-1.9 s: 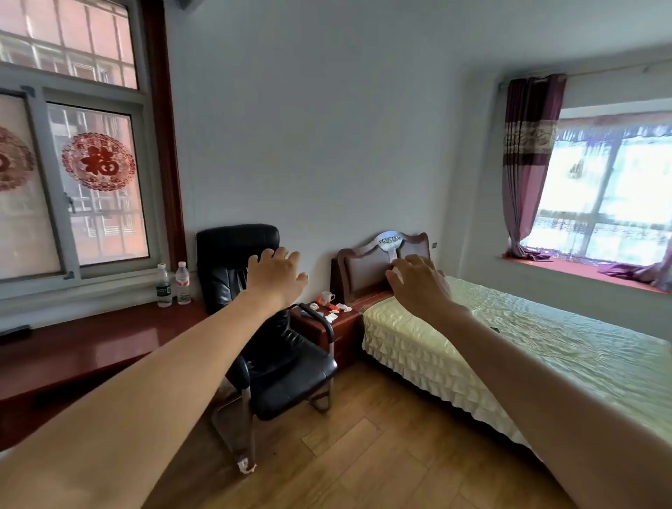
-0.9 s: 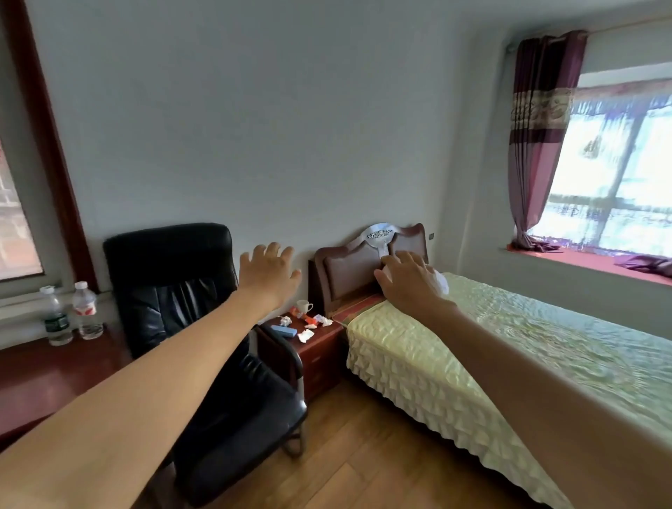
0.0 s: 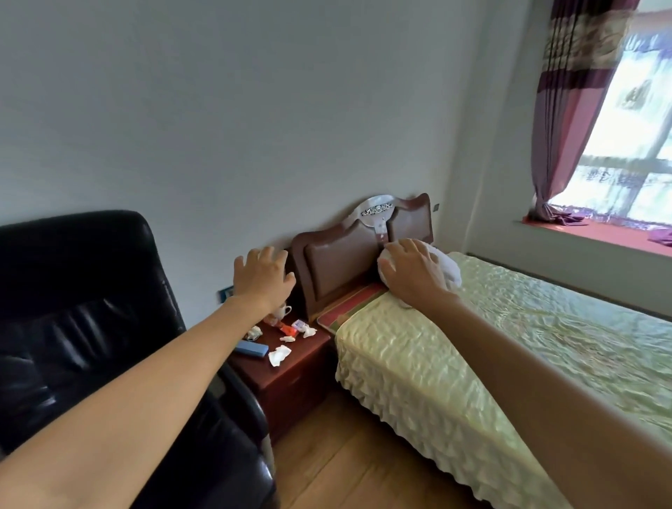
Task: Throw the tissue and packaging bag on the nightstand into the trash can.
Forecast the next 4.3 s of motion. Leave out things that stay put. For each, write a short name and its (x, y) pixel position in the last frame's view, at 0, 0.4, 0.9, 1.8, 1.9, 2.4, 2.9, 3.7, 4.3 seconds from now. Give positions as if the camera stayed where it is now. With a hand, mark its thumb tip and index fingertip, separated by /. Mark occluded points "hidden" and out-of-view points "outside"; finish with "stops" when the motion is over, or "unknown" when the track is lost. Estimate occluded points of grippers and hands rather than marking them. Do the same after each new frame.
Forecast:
red snack wrapper: (286, 329) (286, 329) (286, 329) (286, 329) (286, 329) (286, 329) (286, 329) (274, 330) (287, 299)
small crumpled tissue: (287, 339) (287, 339) (287, 339) (287, 339) (287, 339) (287, 339) (287, 339) (277, 335) (274, 311)
left hand: (291, 271)/(283, 249) (308, 252)/(299, 238) (290, 253)/(282, 246) (277, 284)/(268, 283) (277, 291)/(266, 291) (282, 332)/(272, 331) (296, 341)/(285, 338) (279, 337)/(273, 333) (278, 313)/(272, 308)
right hand: (383, 258)/(387, 249) (373, 238)/(375, 230) (335, 235)/(336, 232) (297, 263)/(294, 262) (296, 271)/(292, 269) (290, 313)/(287, 310) (289, 324)/(289, 319) (278, 327)/(281, 325) (292, 296)/(293, 296)

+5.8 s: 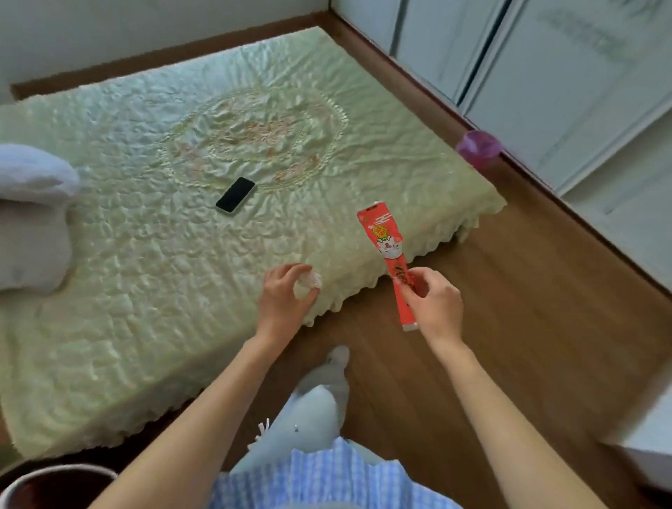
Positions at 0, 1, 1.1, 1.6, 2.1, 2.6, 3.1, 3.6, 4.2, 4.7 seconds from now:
red snack wrapper: (394, 260) (661, 220) outside (665, 143) (628, 89) (581, 84) (533, 109) (507, 144) (489, 157) (489, 157)
small crumpled tissue: (309, 279) (588, 184) (610, 174) (613, 123) (595, 86) (570, 81) (517, 103) (493, 138) (489, 133) (489, 133)
left hand: (317, 292)/(311, 271) (591, 189)/(591, 179) (613, 180)/(613, 170) (616, 128)/(613, 120) (599, 90)/(595, 82) (575, 82)/(567, 79) (521, 104)/(515, 102) (496, 139)/(489, 137) (492, 127)/(485, 126) (511, 87)/(501, 88)
right hand: (397, 280)/(405, 276) outside outside outside (650, 76)/(651, 78) (604, 68)/(603, 70) (547, 92)/(547, 94) (517, 128)/(518, 129) (496, 132)/(495, 133) (518, 86)/(511, 86)

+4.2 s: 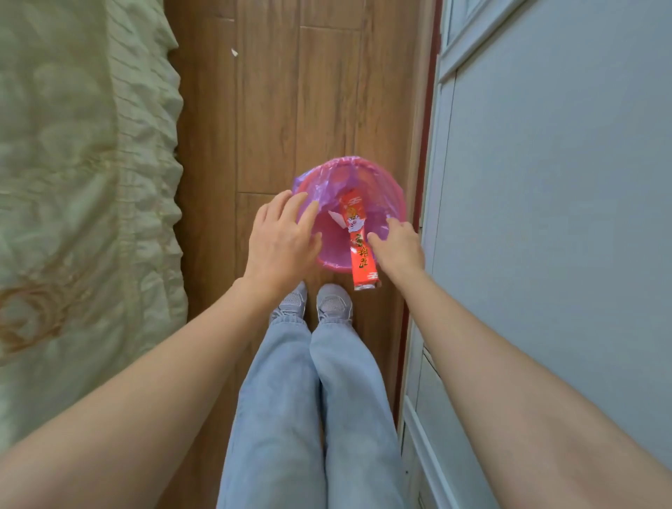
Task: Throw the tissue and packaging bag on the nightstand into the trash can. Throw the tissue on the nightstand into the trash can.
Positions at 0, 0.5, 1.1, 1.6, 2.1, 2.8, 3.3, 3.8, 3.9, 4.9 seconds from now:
left hand: (313, 232)/(310, 206) (202, 259)/(180, 201) unknown
right hand: (371, 230)/(388, 220) (360, 234)/(382, 181) unknown

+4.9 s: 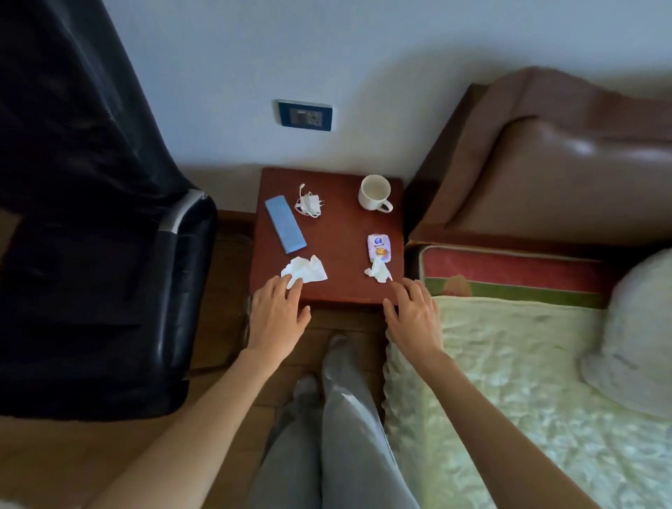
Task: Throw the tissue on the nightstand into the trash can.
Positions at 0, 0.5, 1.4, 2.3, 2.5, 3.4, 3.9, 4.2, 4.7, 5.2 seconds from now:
large white tissue: (304, 270) (304, 270) (318, 273) (308, 288) (310, 290) outside outside hidden hidden hidden
crumpled white tissue: (378, 271) (378, 271) (371, 272) (362, 280) (370, 279) outside hidden hidden hidden hidden
left hand: (307, 308)/(295, 284) (324, 279)/(308, 256) (325, 273)/(322, 258) (313, 292)/(316, 273) (316, 296)/(319, 277) outside unknown
right hand: (389, 304)/(395, 289) (375, 273)/(380, 263) (365, 277)/(374, 263) (360, 287)/(367, 274) (366, 284)/(372, 276) outside unknown

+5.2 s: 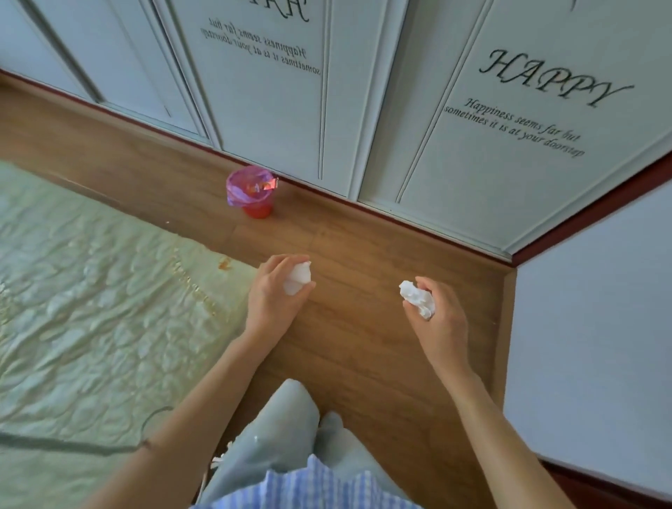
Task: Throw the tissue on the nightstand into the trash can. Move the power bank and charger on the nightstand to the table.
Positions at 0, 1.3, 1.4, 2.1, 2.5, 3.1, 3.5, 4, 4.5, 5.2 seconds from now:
large white tissue: (298, 276) (227, 135) (229, 139) (253, 192) (251, 195) (251, 195) (251, 195) hidden hidden hidden
crumpled white tissue: (417, 298) (271, 84) (269, 95) (270, 164) (259, 172) (255, 186) (255, 186) hidden hidden hidden
left hand: (313, 282)/(309, 260) (230, 102)/(219, 97) (231, 107)/(221, 103) (251, 173)/(245, 173) (241, 173)/(235, 172) (216, 161)/(210, 162) (211, 133)/(197, 139) (225, 155)/(212, 167) (324, 276)/(317, 304) outside
right hand: (407, 304)/(417, 282) (266, 75)/(261, 64) (263, 86)/(257, 75) (264, 157)/(261, 152) (254, 165)/(253, 161) (236, 155)/(234, 151) (221, 108)/(215, 107) (220, 119)/(207, 120) (272, 208)/(245, 218) outside

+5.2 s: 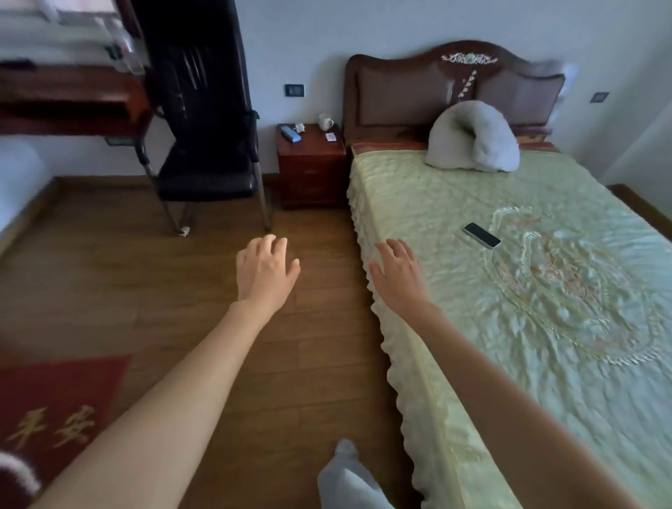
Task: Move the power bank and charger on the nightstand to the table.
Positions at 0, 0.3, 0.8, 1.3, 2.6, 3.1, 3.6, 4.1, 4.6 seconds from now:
left hand: (294, 260)/(280, 242) (304, 187)/(290, 173) (285, 132)/(276, 123) (295, 102)/(288, 95) (295, 87)/(289, 85) (298, 109)/(290, 109) (297, 128)/(286, 131) (295, 135)/(282, 132) (294, 134)/(280, 130)
right hand: (373, 259)/(379, 242) (371, 183)/(374, 173) (333, 129)/(337, 125) (334, 99)/(338, 98) (317, 82)/(319, 82) (313, 101)/(313, 101) (308, 119)/(307, 121) (299, 121)/(299, 120) (297, 131)/(293, 127)

